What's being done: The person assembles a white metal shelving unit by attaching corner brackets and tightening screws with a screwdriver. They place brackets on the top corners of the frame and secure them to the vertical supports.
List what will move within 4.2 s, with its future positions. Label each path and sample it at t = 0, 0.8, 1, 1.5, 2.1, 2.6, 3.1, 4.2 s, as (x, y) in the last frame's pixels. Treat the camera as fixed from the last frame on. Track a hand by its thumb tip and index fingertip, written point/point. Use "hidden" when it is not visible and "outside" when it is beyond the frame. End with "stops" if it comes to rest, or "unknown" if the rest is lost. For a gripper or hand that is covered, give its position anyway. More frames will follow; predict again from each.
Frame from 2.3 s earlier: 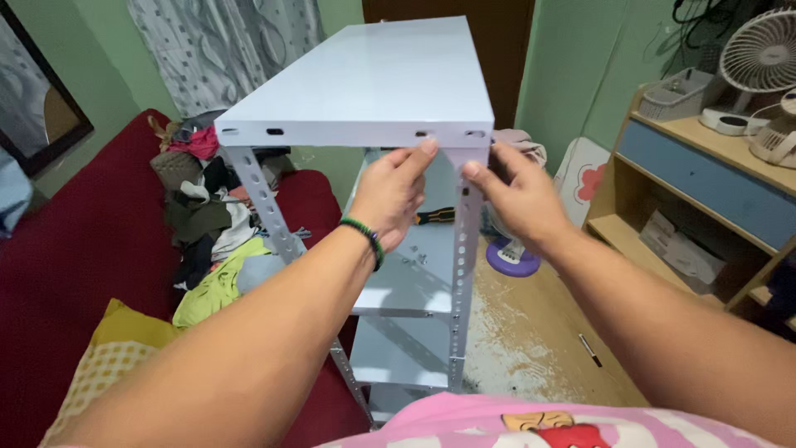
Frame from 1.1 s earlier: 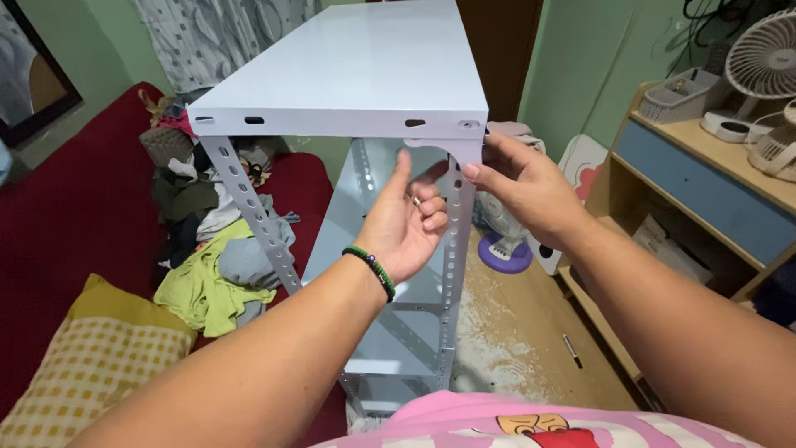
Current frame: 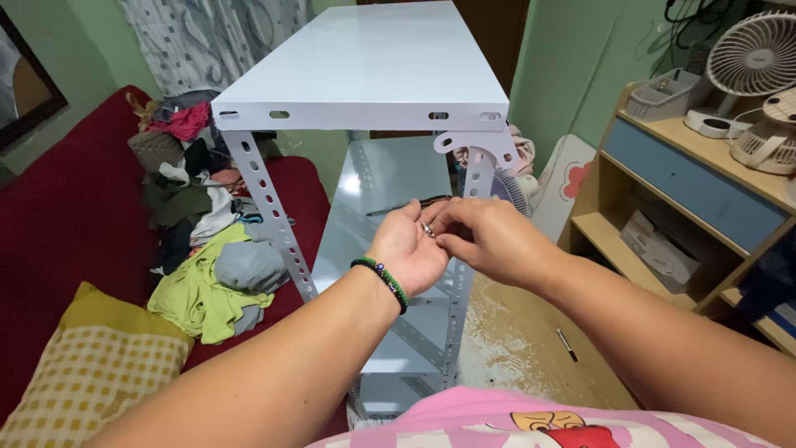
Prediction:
small silver bolt: (428, 230) (494, 148) (486, 138) (495, 114) (486, 116) (478, 119) hidden hidden
left hand: (413, 200)/(450, 200) (471, 130)/(486, 142) (474, 137)/(488, 146) (472, 139)/(488, 154) (475, 137)/(483, 147) (473, 133)/(480, 161) (480, 143)/(488, 159) (429, 187)/(448, 187)
right hand: (440, 243)/(438, 229) (508, 144)/(498, 131) (497, 152)/(492, 136) (507, 125)/(502, 112) (491, 119)/(499, 113) (486, 127)/(489, 114) (492, 121)/(521, 96) (501, 134)/(514, 117)

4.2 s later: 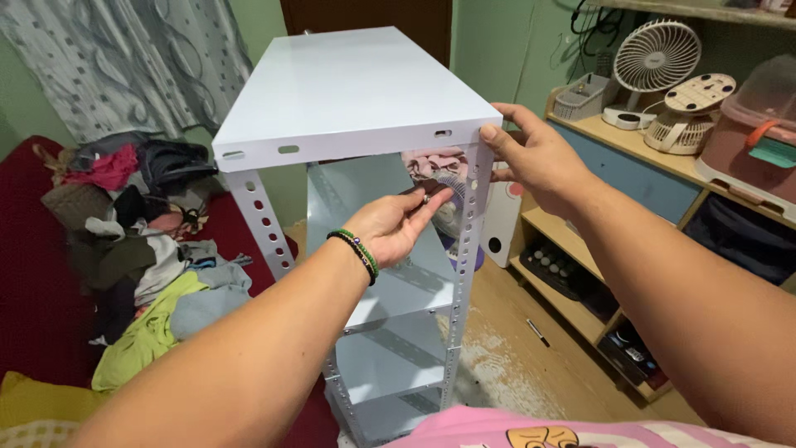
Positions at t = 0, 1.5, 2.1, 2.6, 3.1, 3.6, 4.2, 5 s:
left hand: (419, 189)/(434, 186) (386, 274)/(387, 277) (459, 135)/(453, 132) (465, 123)/(466, 122) (460, 122)/(463, 126) (469, 121)/(466, 123) (467, 120)/(468, 123) (469, 131)/(470, 136)

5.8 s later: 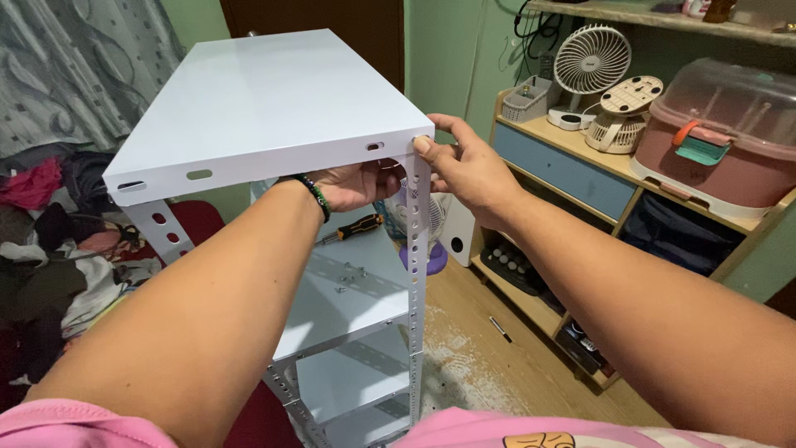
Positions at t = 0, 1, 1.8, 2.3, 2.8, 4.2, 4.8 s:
small silver bolt: hidden hidden (396, 270) (406, 207) (412, 168) hidden hidden
left hand: (397, 138)/(397, 144) (331, 249)/(338, 248) (386, 262)/(391, 270) (393, 205)/(403, 219) (404, 174)/(399, 173) (351, 253)/(357, 254) (347, 279)/(355, 277)
right hand: (419, 143)/(424, 124) (441, 171)/(438, 162) (405, 282)/(402, 271) (416, 215)/(415, 210) (419, 175)/(418, 167) (425, 176)/(422, 159) (427, 172)/(424, 155)

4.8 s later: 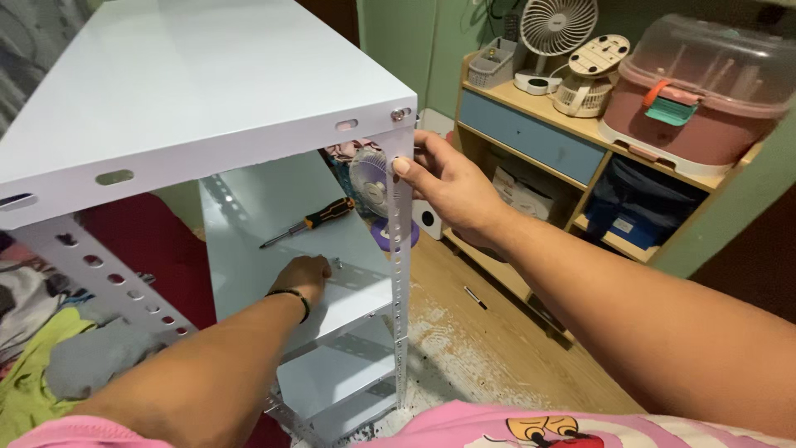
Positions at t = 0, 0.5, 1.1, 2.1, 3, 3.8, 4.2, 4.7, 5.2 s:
left hand: (317, 277)/(326, 274) (375, 166)/(377, 157) (382, 166)/(390, 152) (382, 160)/(385, 156) (386, 153)/(391, 154) (386, 162)/(375, 174) (378, 160)/(387, 155) (311, 260)/(311, 260) (330, 270)/(333, 267)
right hand: (400, 164)/(395, 144) (397, 167)/(390, 147) (398, 168)/(393, 144) (398, 170)/(396, 144) (396, 172)/(395, 149) (395, 173)/(392, 148) (388, 171)/(384, 153) (412, 291)/(412, 298) (388, 314)/(387, 316)

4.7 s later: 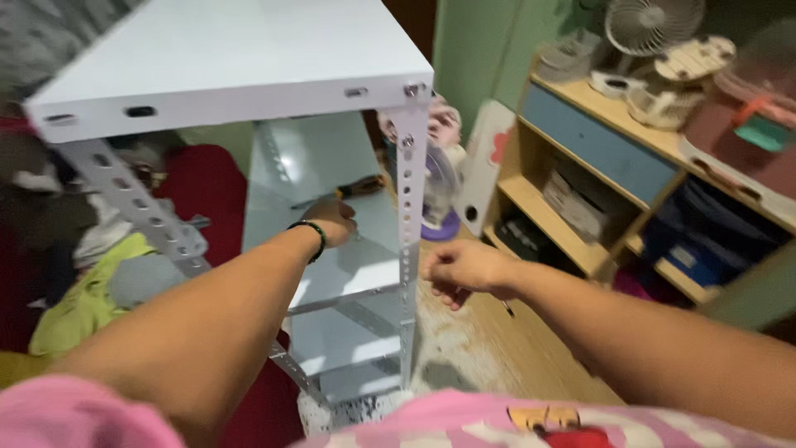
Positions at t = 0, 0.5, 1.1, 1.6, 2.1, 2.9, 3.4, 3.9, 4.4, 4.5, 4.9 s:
small silver bolt: hidden hidden (365, 228) (376, 152) (373, 96) (372, 96) (373, 97) (377, 93) (371, 97) stops
left hand: (347, 228)/(348, 228) (365, 241)/(368, 239) (369, 226)/(379, 230) (358, 168)/(371, 155) (358, 123)/(370, 117) (360, 113)/(371, 115) (363, 116)/(376, 125) (364, 112)/(369, 99) (371, 97)/(376, 90) (371, 90)/(377, 86) (360, 93)/(377, 97)
right hand: (433, 273)/(432, 279) (404, 290)/(404, 292) (362, 229)/(359, 219) (383, 163)/(379, 149) (383, 104)/(386, 87) (386, 105)/(385, 88) (387, 105)/(382, 88) (384, 92)/(402, 77) (382, 97)/(398, 77) stops

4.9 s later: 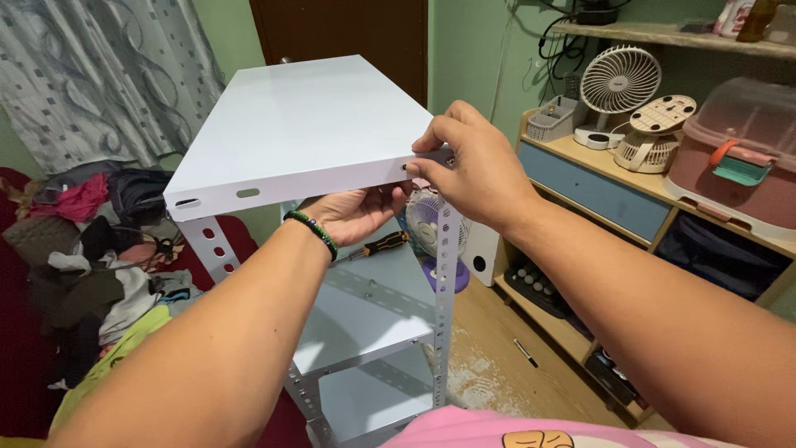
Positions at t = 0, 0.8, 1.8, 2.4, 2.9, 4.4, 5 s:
left hand: (389, 161)/(401, 163) (393, 158)/(403, 156) (388, 161)/(400, 159) (377, 158)/(385, 154) (387, 166)/(399, 163) (389, 166)/(392, 161) (372, 223)/(378, 191)
right hand: (414, 166)/(424, 150) (411, 168)/(422, 151) (407, 171)/(417, 155) (405, 172)/(415, 156) (404, 172)/(416, 156) (411, 169)/(422, 151) (438, 182)/(436, 178)

